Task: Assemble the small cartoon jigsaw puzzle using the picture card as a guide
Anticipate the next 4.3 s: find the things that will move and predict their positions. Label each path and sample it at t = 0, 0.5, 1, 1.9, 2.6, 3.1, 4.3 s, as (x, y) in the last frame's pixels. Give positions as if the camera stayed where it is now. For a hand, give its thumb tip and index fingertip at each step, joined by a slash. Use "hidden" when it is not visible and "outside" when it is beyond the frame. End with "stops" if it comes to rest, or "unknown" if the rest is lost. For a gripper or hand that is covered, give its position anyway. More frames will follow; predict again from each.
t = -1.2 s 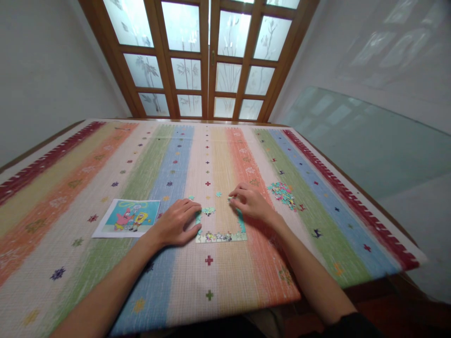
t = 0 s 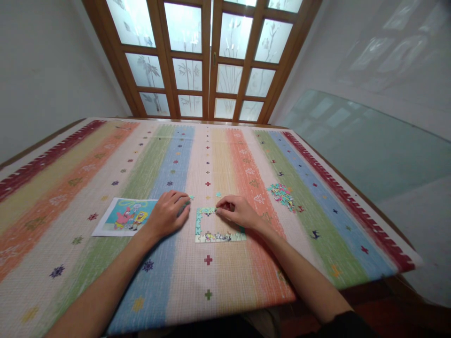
small turquoise puzzle piece: (192, 198) (192, 198) (192, 198) (197, 199) (221, 205) stops
left hand: (189, 206)/(192, 203) (190, 206)/(189, 199) (190, 206)/(190, 200) (193, 199)/(193, 200) (200, 210)/(203, 207) stops
right hand: (218, 211)/(217, 211) (218, 211)/(217, 212) (217, 212)/(216, 212) (223, 202)/(220, 201) (223, 205)/(220, 204) (226, 208)/(221, 210) (222, 208)/(223, 210)

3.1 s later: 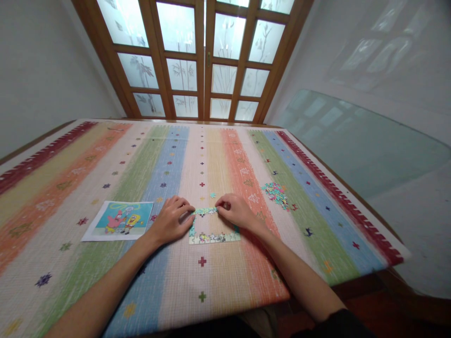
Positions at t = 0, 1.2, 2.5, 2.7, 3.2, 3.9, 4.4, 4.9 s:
small turquoise puzzle piece: (216, 208) (214, 209) (215, 202) (209, 208) (208, 207) (217, 203) (225, 201) (222, 202)
left hand: (194, 215)/(194, 214) (193, 214)/(195, 211) (196, 208)/(194, 207) (206, 211)/(204, 209) (205, 209)/(204, 203) (182, 206)/(184, 204) (193, 211)/(196, 208) (201, 215)/(205, 212)
right hand: (220, 208)/(216, 210) (217, 208)/(217, 210) (215, 204)/(214, 204) (210, 208)/(210, 208) (211, 209)/(210, 207) (218, 204)/(213, 203) (226, 199)/(221, 198) (224, 202)/(219, 201)

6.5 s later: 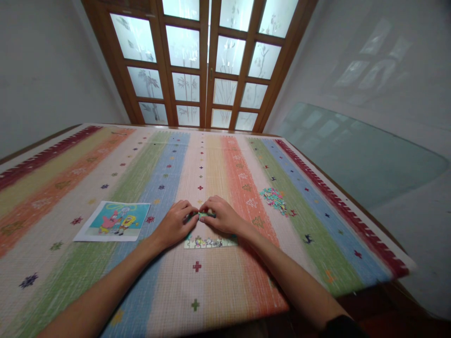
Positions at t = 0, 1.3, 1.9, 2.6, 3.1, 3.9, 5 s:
left hand: (197, 216)/(199, 217) (185, 205)/(184, 209) (188, 207)/(187, 211) (193, 213)/(194, 215) (196, 216)/(195, 220) (192, 209)/(191, 212) (200, 213)/(200, 216)
right hand: (201, 219)/(200, 215) (204, 208)/(204, 208) (201, 212)/(198, 214) (205, 219)/(204, 217) (204, 217)/(203, 218) (201, 216)/(201, 216) (203, 213)/(203, 213)

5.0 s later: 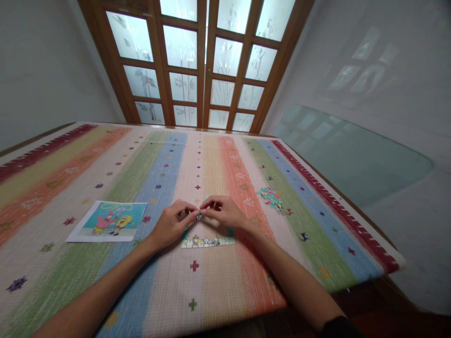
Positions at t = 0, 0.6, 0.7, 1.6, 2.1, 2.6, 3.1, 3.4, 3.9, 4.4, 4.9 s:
small turquoise puzzle piece: (199, 215) (215, 213) (215, 213) (214, 213) (214, 213) (214, 213) (214, 213) (214, 213) hidden hidden hidden
small teal puzzle piece: hidden (208, 197) (208, 197) (208, 197) (210, 198) (214, 204) (222, 211) (221, 211) (219, 214) (221, 213) (218, 212)
left hand: (197, 212)/(197, 215) (190, 213)/(190, 216) (191, 214)/(190, 217) (184, 208)/(185, 209) (177, 206)/(177, 204) (177, 204)/(175, 206) (185, 205)/(186, 203) (202, 219)/(205, 219) (214, 218)/(216, 218) (213, 224)/(219, 220) (212, 225)/(218, 221)
right hand: (201, 212)/(201, 212) (219, 213)/(216, 215) (220, 213)/(218, 215) (215, 205)/(213, 204) (210, 202)/(210, 202) (216, 205)/(214, 204) (225, 212)/(221, 211) (223, 211)/(221, 210) (221, 214)/(221, 215) (222, 211)/(220, 212) (221, 210)/(217, 214)

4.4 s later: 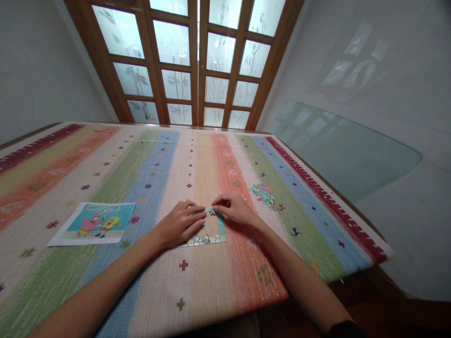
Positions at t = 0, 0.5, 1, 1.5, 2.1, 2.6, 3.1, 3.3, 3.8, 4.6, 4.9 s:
left hand: (203, 223)/(210, 219) (202, 223)/(209, 219) (202, 223)/(210, 218) (203, 223)/(210, 218) (197, 222)/(210, 217) (197, 223)/(209, 215) (198, 223)/(210, 216) (198, 223)/(209, 217) (197, 223)/(208, 217) (195, 216)/(206, 210) (182, 206)/(191, 203)
right hand: (213, 209)/(212, 210) (213, 208)/(208, 212) (211, 214)/(208, 214) (212, 214)/(207, 213) (206, 229)/(203, 230) (216, 214)/(216, 214) (215, 211)/(215, 212) (215, 212)/(216, 212) (214, 212)/(216, 214) (220, 205)/(216, 206) (218, 212)/(216, 213)

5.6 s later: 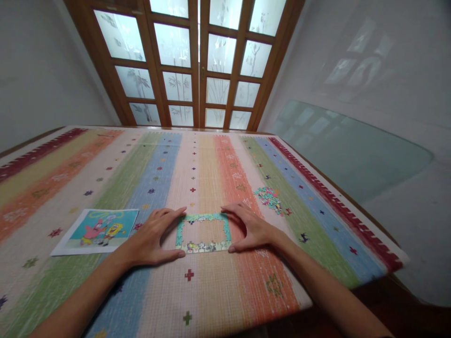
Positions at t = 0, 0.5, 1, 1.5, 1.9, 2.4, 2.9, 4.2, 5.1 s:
left hand: (182, 250)/(187, 208) (182, 246)/(184, 209) (179, 246)/(182, 208) (181, 246)/(185, 209) (181, 247)/(186, 208) (181, 246)/(185, 209) (182, 246)/(185, 210) (176, 229)/(164, 241) (176, 227)/(164, 239)
right hand: (231, 254)/(220, 210) (230, 247)/(220, 208) (231, 247)/(220, 212) (226, 248)/(219, 214) (227, 249)/(219, 210) (230, 248)/(221, 210) (229, 248)/(219, 212) (262, 194)/(260, 196) (236, 212)/(232, 215)

